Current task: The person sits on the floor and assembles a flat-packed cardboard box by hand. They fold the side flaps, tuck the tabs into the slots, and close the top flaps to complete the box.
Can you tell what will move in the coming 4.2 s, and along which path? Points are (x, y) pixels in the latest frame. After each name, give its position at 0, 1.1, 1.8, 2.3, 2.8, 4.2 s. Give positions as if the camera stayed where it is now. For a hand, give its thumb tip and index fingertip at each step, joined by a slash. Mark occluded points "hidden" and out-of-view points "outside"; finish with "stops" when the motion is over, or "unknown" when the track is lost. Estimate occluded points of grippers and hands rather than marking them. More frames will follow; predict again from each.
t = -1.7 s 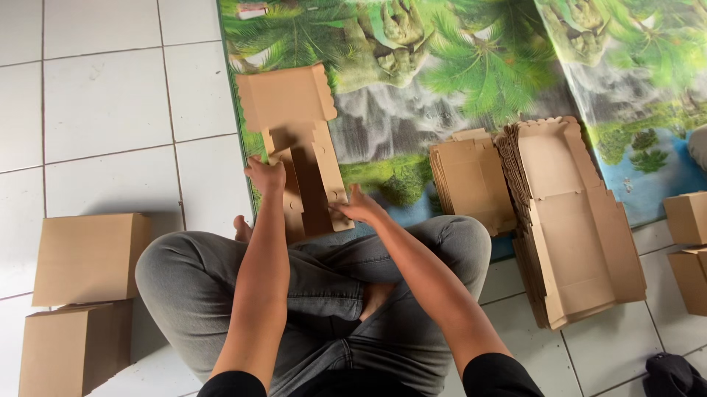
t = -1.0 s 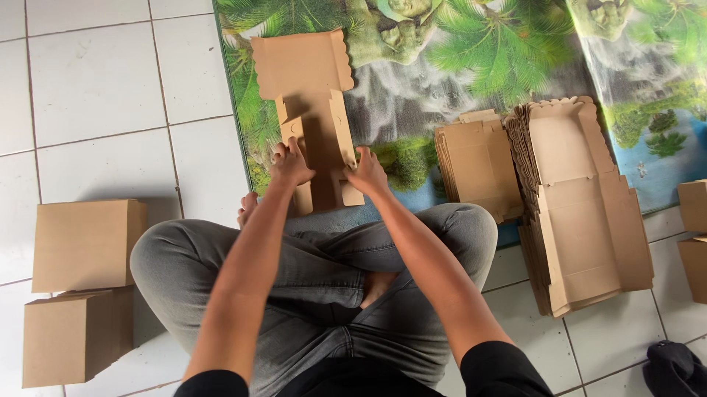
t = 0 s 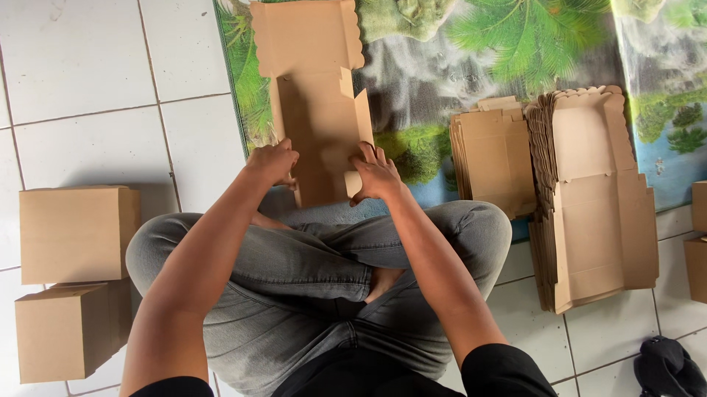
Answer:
left hand: (291, 186)/(287, 171) (300, 186)/(298, 174) (308, 202)/(306, 156) (302, 174)/(297, 120) (285, 164)/(275, 160) (296, 154)/(277, 111)
right hand: (351, 208)/(352, 164) (348, 204)/(357, 172) (348, 181)/(353, 159) (359, 156)/(364, 131) (367, 149)/(380, 131) (352, 159)/(366, 147)

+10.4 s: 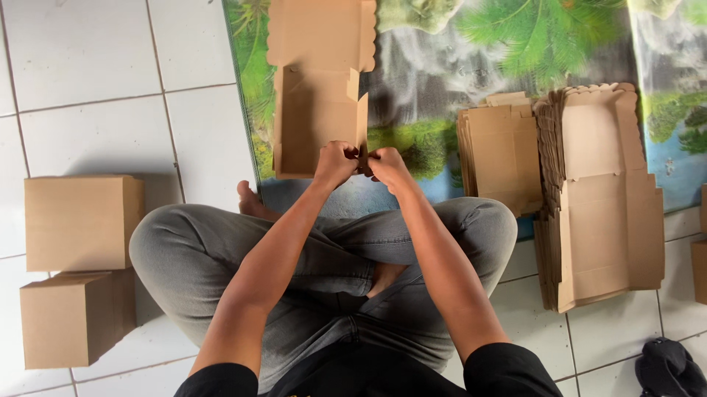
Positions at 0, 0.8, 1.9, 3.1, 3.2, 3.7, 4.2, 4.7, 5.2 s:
brown cardboard box with scalloped lid: (319, 88) (321, 88) (321, 86) (321, 89) (322, 90) (338, 86) (342, 87) (344, 85) (352, 81)
left hand: (355, 165)/(360, 157) (356, 164)/(361, 155) (355, 166)/(358, 155) (362, 162)/(361, 157) (361, 164)/(361, 158) (339, 126)/(350, 124) (331, 154)/(317, 137) (336, 154)/(322, 155) (343, 157)/(332, 149)
right hand: (366, 159)/(363, 159) (363, 162)/(364, 161) (366, 155)/(364, 155) (360, 160)/(361, 161) (363, 159)/(364, 163) (396, 149)/(402, 144) (329, 179)/(336, 161) (340, 171)/(344, 159) (351, 162)/(348, 148)

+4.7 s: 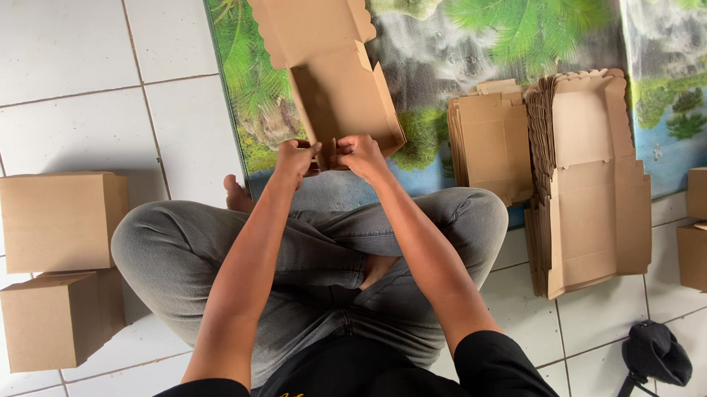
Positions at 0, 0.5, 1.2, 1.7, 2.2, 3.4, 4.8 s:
left hand: (323, 145)/(310, 146) (331, 148)/(320, 140) (333, 153)/(323, 143) (335, 154)/(321, 142) (339, 144)/(326, 137) (336, 147)/(323, 135) (325, 152)/(315, 147)
right hand: (328, 161)/(332, 149) (340, 152)/(336, 138) (336, 153)/(334, 140) (335, 158)/(329, 145) (336, 152)/(332, 142) (337, 151)/(329, 149) (401, 140)/(410, 131)

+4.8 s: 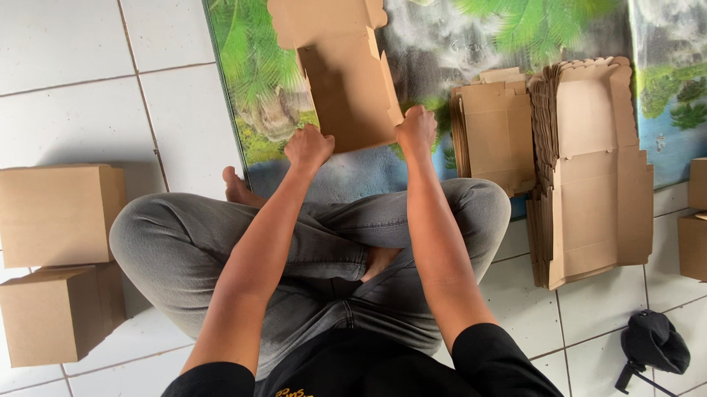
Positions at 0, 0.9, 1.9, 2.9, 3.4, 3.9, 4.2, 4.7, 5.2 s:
brown cardboard box with scalloped lid: (338, 58) (332, 85) (324, 101) (306, 110) stops
left hand: (325, 142)/(315, 138) (291, 126)/(284, 79) (288, 93)/(260, 82) (345, 118)/(342, 119) (346, 121)/(344, 122) stops
right hand: (403, 130)/(412, 121) (375, 126)/(377, 102) (360, 107)/(364, 101) (354, 129)/(359, 112) (347, 126)/(353, 117) (344, 126)/(353, 118) (346, 131)/(354, 120) stops

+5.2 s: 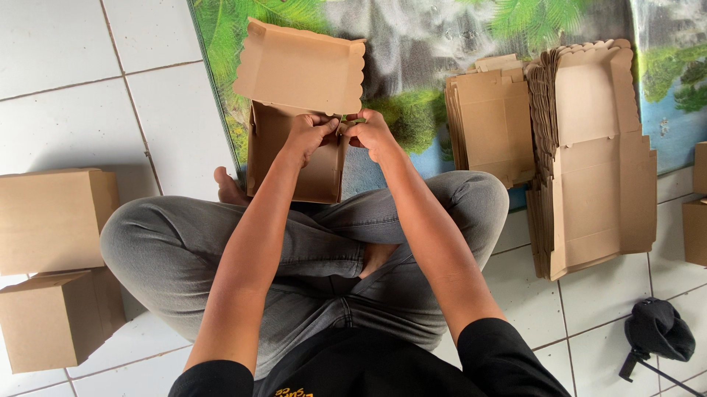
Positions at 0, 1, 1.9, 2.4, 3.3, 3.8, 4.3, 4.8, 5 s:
brown cardboard box with scalloped lid: (297, 112) (304, 113) (303, 108) (354, 83) (353, 87) (347, 90) stops
left hand: (341, 121)/(341, 122) (343, 128)/(346, 124) (346, 120)/(348, 120) (327, 78)/(324, 75) (306, 112)/(297, 98) (317, 108)/(303, 100) (304, 112)/(292, 103) (312, 108)/(305, 111) (313, 109)/(307, 112)
right hand: (338, 130)/(345, 119) (349, 126)/(350, 125) (351, 117)/(352, 129) (400, 93)/(403, 83) (324, 100)/(324, 96) (323, 105)/(323, 99) (317, 109)/(318, 104) (308, 110)/(312, 111) (306, 112)/(310, 115)

